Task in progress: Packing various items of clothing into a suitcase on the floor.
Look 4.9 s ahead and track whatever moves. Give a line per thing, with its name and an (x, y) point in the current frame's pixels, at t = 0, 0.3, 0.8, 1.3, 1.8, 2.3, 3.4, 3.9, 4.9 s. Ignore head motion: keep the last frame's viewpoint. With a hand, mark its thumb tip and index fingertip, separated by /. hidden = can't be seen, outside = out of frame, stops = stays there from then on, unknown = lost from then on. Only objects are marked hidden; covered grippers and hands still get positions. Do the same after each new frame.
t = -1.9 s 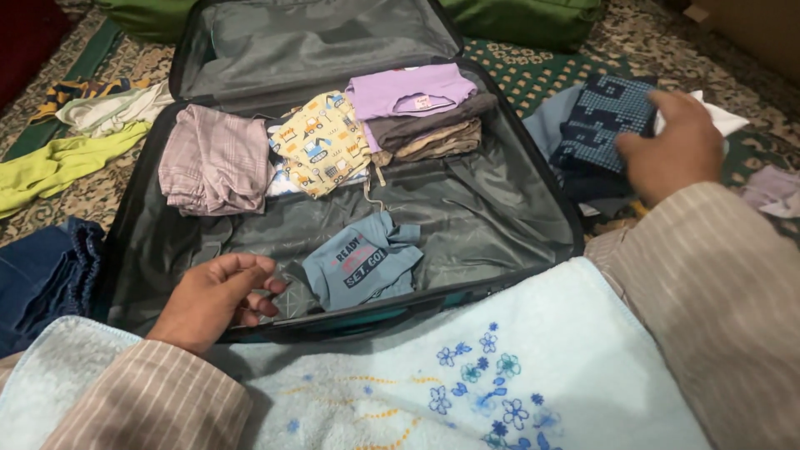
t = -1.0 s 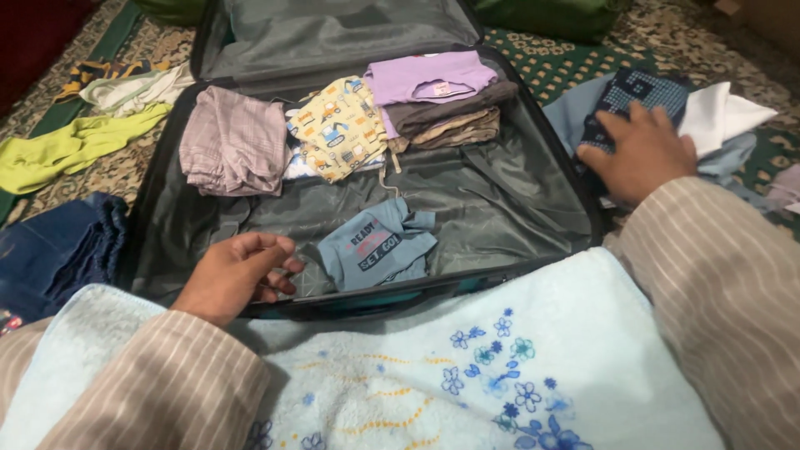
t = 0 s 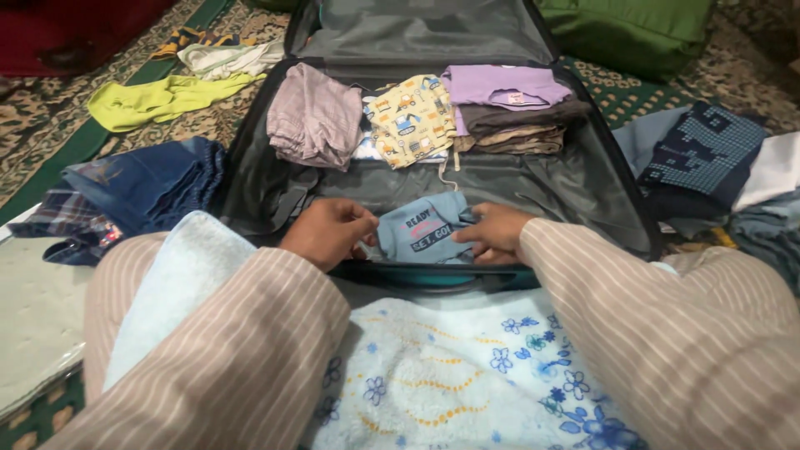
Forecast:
blue READY SET GO garment: (422, 230) (404, 228) (396, 232) (424, 230) (457, 250) (483, 310) (513, 299) (491, 302) (494, 284)
left hand: (371, 223)/(372, 230) (375, 222)/(373, 229) (374, 227)/(370, 234) (378, 227)/(377, 228) (439, 278)/(426, 238) (448, 309)/(444, 287) (494, 387)/(489, 332) (458, 295)/(436, 271) (432, 252)/(427, 252)
right hand: (455, 238)/(467, 218) (435, 236)/(443, 218) (404, 257)/(411, 266) (457, 202)/(459, 204) (492, 210)/(484, 196) (499, 264)/(496, 250) (546, 233)/(528, 216) (546, 235)/(526, 227) (546, 264)/(510, 244)

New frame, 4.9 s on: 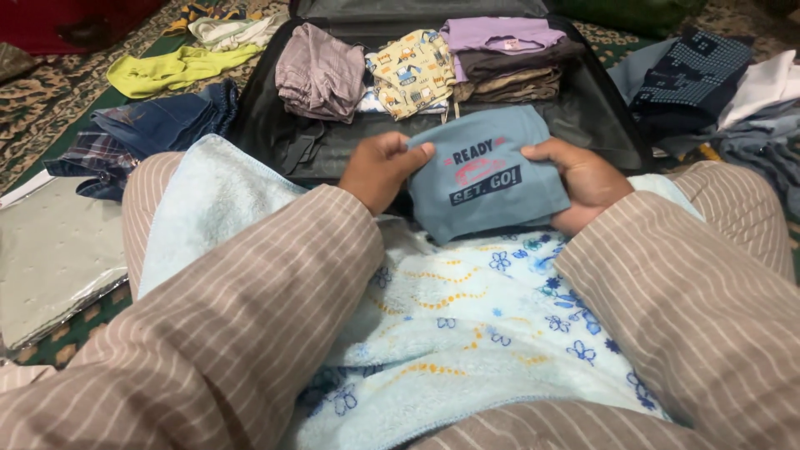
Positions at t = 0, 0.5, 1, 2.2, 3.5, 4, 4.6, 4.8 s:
blue READY SET GO garment: (484, 172) (478, 171) (458, 175) (466, 143) (426, 141) (438, 166) (472, 157) (457, 150)
left hand: (432, 154)/(428, 161) (433, 137)/(433, 149) (418, 141)/(430, 141) (429, 160)/(427, 144) (389, 109)/(440, 146) (422, 160)/(435, 157) (423, 137)/(443, 156) (426, 153)/(433, 152)
right hand: (526, 149)/(498, 147) (518, 143)/(496, 134) (501, 155)/(487, 146) (505, 161)/(500, 136) (462, 180)/(439, 148) (486, 135)/(481, 195) (515, 128)/(489, 128) (516, 124)/(491, 128)

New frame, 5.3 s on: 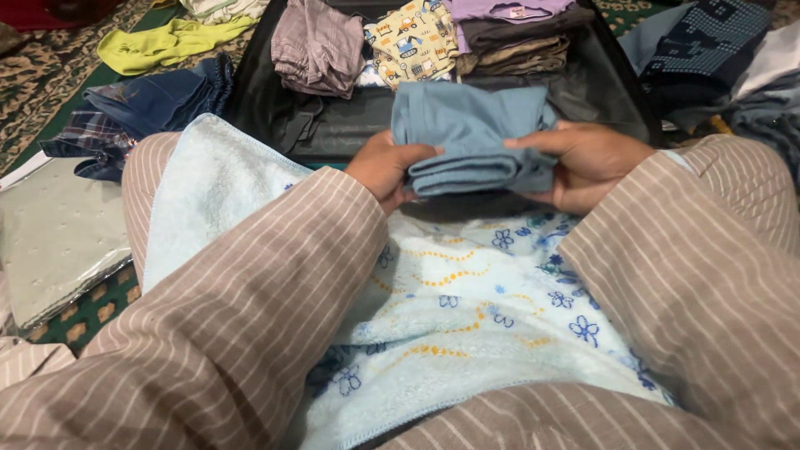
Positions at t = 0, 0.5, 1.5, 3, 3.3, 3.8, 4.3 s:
blue READY SET GO garment: (472, 138) (556, 84) (731, 55) (683, 39) stops
left hand: (437, 152)/(440, 148) (436, 133)/(436, 109) (572, 59)/(564, 69) (537, 117)/(532, 118) (487, 114)/(469, 96) (452, 138)/(437, 108) (448, 139)/(436, 110)
right hand: (511, 140)/(494, 145) (600, 86)/(583, 92) (777, 59)/(753, 55) (599, 86)/(629, 45) (507, 103)/(530, 57) (472, 125)/(493, 89) (506, 109)/(501, 121)

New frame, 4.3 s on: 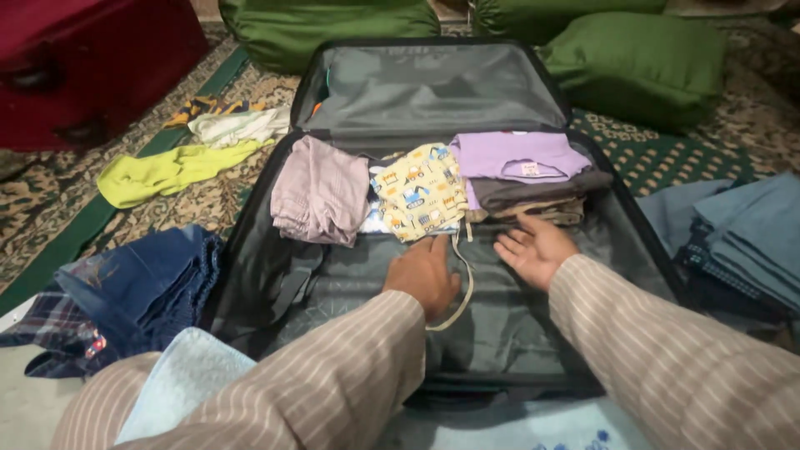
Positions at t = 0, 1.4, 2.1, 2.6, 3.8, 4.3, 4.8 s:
lilac T-shirt: (518, 156) (522, 137) (542, 148) (538, 227) (552, 350) (519, 434) (552, 374)
dark brown folded pants: (538, 191) (543, 166) (571, 183) (571, 255) (515, 323) (527, 365) (527, 365)
tan folded clothes: (535, 211) (534, 190) (514, 197) (518, 288) hidden hidden hidden
left hand: (456, 273)/(441, 232) (453, 274)/(438, 238) (450, 274)/(433, 238) (453, 279)/(433, 240) (462, 293)/(466, 230) (455, 293)/(460, 254) (456, 279)/(458, 251)
right hand: (523, 215)/(516, 218) (540, 155)/(523, 180) (551, 173)/(538, 186) (544, 232)/(530, 246) (542, 257)/(520, 269) (520, 234)/(520, 233) (517, 282)/(520, 254)

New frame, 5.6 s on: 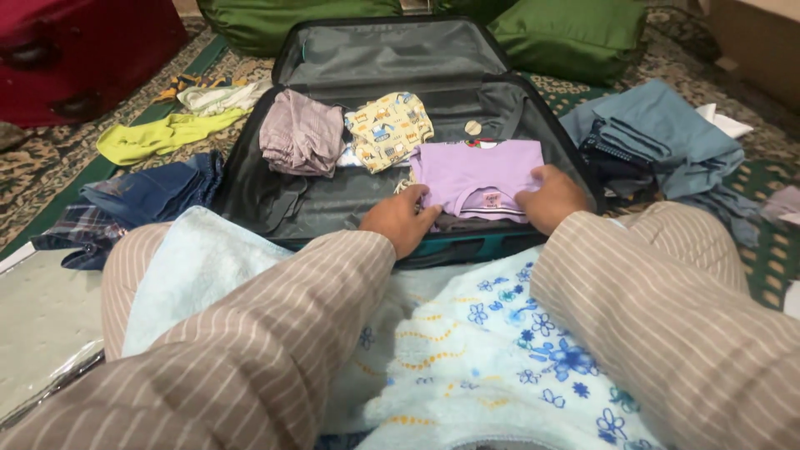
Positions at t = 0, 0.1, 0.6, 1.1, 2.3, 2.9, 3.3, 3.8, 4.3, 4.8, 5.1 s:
lilac T-shirt: (479, 177) (477, 177) (472, 183) (471, 177) (474, 178) (472, 145) (478, 158) (469, 163) (466, 159) (451, 132) (470, 134)
dark brown folded pants: (472, 224) (472, 224) (472, 224) (472, 224) (472, 224) (472, 224) (472, 224) (472, 224) (472, 224) (469, 191) (472, 191)
left hand: (440, 207)/(423, 188) (436, 208)/(422, 189) (437, 203)/(422, 220) (438, 189)/(422, 195) (421, 177)/(421, 181) (404, 155)/(399, 145) (440, 184)/(439, 180) (450, 216)/(454, 189) (449, 212)/(454, 202) (447, 213)/(451, 206) (441, 201)/(434, 185)
right hand: (519, 197)/(538, 172) (519, 197)/(537, 172) (515, 198)/(536, 204) (517, 192)/(535, 180) (539, 174)/(545, 175) (524, 141)/(514, 109) (492, 163)/(501, 163) (484, 174)/(480, 177) (472, 170)/(470, 169) (486, 139)/(478, 126) (511, 190)/(519, 170)

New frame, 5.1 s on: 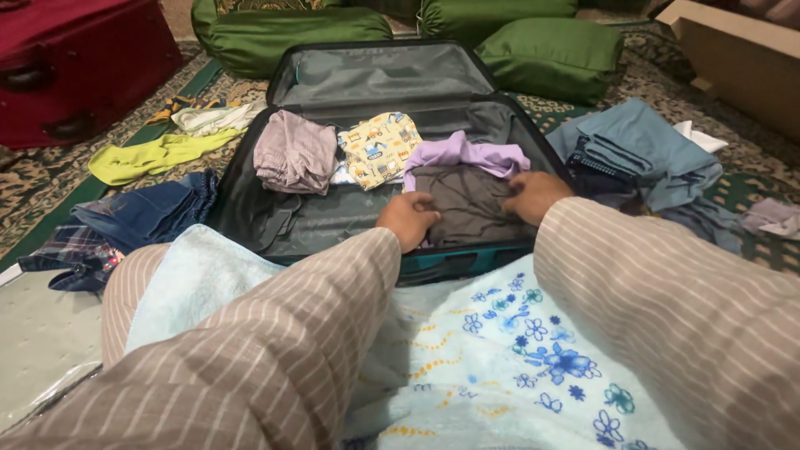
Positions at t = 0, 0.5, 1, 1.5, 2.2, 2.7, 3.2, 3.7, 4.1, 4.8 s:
dark brown folded pants: (469, 206) (475, 207) (459, 199) (434, 200) (455, 149) (369, 174) (400, 178) (378, 199) (382, 212) (418, 208)
left hand: (437, 216)/(430, 201) (438, 212)/(432, 219) (429, 193)/(429, 200) (423, 185)/(425, 189) (413, 173)/(426, 184) (367, 152)/(408, 163) (365, 145)/(413, 167) (342, 152)/(393, 155) (334, 156)/(386, 156) (377, 185)/(383, 183)
right hand: (505, 206)/(512, 186) (501, 204)/(532, 178) (483, 189)/(506, 154) (428, 239)/(455, 174) (468, 158)/(471, 150) (375, 192)/(377, 170) (423, 144)/(411, 141) (412, 164)/(409, 170) (435, 187)/(423, 202) (487, 183)/(474, 181)

